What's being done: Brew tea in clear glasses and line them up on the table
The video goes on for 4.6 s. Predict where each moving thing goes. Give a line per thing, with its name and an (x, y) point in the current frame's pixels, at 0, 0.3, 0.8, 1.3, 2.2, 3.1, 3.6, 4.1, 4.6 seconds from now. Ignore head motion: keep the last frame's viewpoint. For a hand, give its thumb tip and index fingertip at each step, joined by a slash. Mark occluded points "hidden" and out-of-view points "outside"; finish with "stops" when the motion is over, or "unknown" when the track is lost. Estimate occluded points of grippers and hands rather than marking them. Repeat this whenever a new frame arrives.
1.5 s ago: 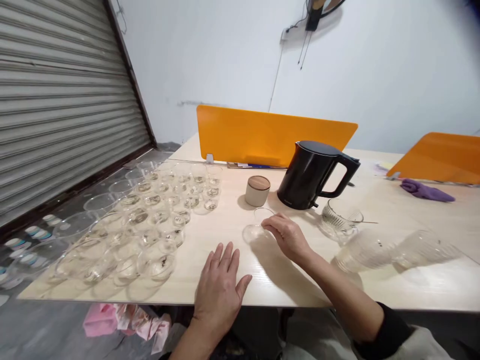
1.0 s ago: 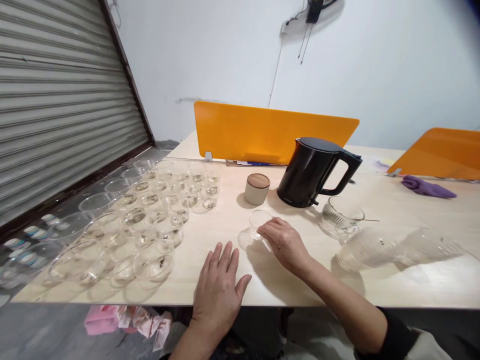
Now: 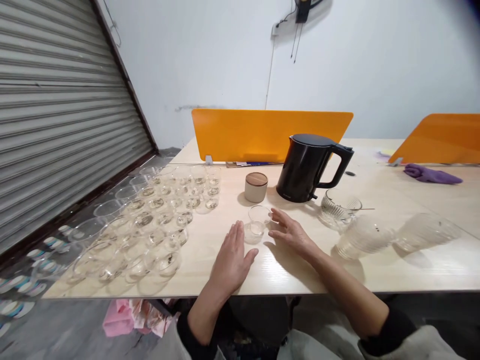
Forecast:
beige ceramic tea canister: (256, 189) (256, 189) (256, 189) (254, 189) (266, 260) (269, 259) (265, 258) (266, 257) (275, 256)
round wooden lid: (257, 179) (257, 179) (257, 179) (255, 178) (268, 247) (270, 247) (270, 246) (272, 247) (314, 260)
left hand: (254, 249)/(244, 224) (260, 249)/(255, 225) (254, 248)/(241, 223) (251, 247)/(237, 223) (262, 272)/(244, 232) (267, 273)/(254, 235) (276, 271)/(256, 236) (276, 268)/(263, 236) (280, 280)/(262, 240)
right hand: (269, 231)/(270, 208) (272, 232)/(271, 208) (260, 187)/(269, 168) (250, 187)/(257, 168) (265, 266)/(267, 222) (371, 200)/(378, 192) (259, 263)/(269, 224) (262, 255)/(267, 224) (305, 261)/(310, 237)

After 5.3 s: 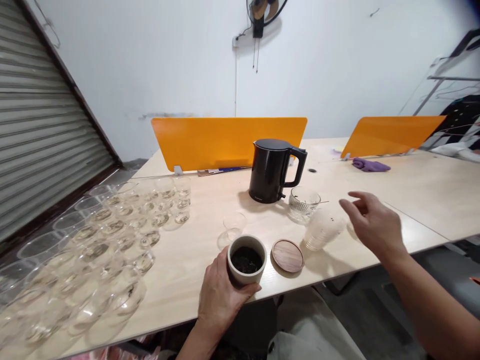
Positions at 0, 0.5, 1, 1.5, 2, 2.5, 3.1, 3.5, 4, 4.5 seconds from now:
long golden spoon: (316, 204) (312, 204) (326, 192) (277, 230) (259, 258) (261, 239) (261, 254) (261, 239) (266, 235) (266, 235)
right hand: (340, 201)/(344, 196) (313, 199)/(318, 204) (338, 186)/(336, 191) (314, 231)/(304, 227) (278, 255)/(266, 262) (281, 225)/(280, 230) (272, 248)/(269, 246) (278, 223)/(280, 229) (283, 219)/(284, 224) (283, 220)/(284, 226)

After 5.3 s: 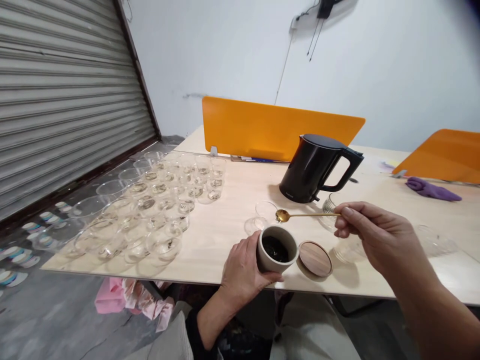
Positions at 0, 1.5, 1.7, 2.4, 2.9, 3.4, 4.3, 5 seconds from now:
beige ceramic tea canister: (276, 251) (274, 253) (274, 253) (275, 251) (271, 253) (267, 254) (255, 184) (259, 186)
round wooden lid: (315, 259) (315, 259) (315, 259) (316, 253) (278, 241) (272, 244) (255, 170) (260, 176)
long golden spoon: (309, 215) (359, 216) (365, 213) stops
left hand: (281, 280)/(262, 233) (274, 274)/(262, 235) (274, 274)/(262, 234) (279, 277)/(263, 234) (285, 276)/(264, 231) (275, 264)/(266, 230) (265, 195)/(244, 169) (266, 190)/(255, 174)
right hand: (342, 210)/(336, 211) (383, 195)/(389, 189) (413, 202)/(407, 204) (309, 256)/(312, 235) (271, 252)/(266, 224) (264, 255)/(261, 226) (317, 262)/(306, 247) (315, 263)/(302, 253)

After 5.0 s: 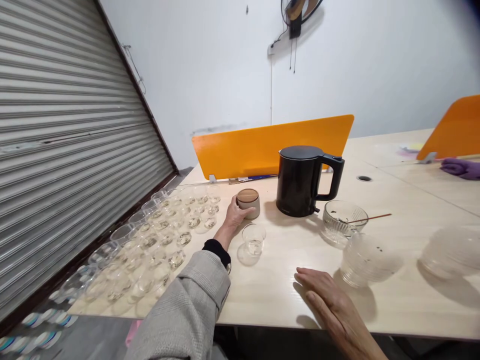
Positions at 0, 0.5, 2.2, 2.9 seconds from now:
left hand: (256, 209)/(244, 195) (255, 210)/(244, 194) (242, 261)/(233, 242) (244, 262)/(234, 236)
right hand: (307, 290)/(294, 277) (349, 307)/(338, 286) (465, 324)/outside (279, 221)/(282, 206)

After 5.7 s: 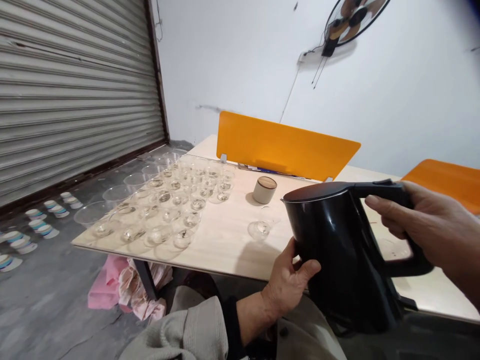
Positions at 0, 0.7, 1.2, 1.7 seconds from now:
left hand: (324, 261)/(314, 237) (311, 256)/(309, 241) (309, 256)/(307, 241) (305, 256)/(305, 241)
right hand: (366, 200)/(386, 210) (333, 186)/(350, 191) (327, 187)/(340, 197) (322, 186)/(335, 196)

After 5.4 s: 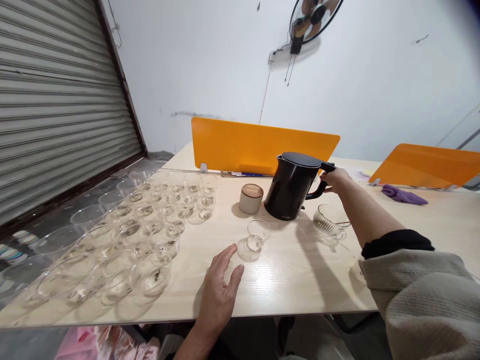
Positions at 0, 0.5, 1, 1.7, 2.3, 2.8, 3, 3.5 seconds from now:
left hand: (240, 264)/(237, 246) (237, 264)/(234, 247) (238, 266)/(236, 248) (238, 268)/(231, 250) (240, 265)/(231, 242) (247, 254)/(238, 231) (252, 257)/(247, 234) (251, 265)/(246, 242)

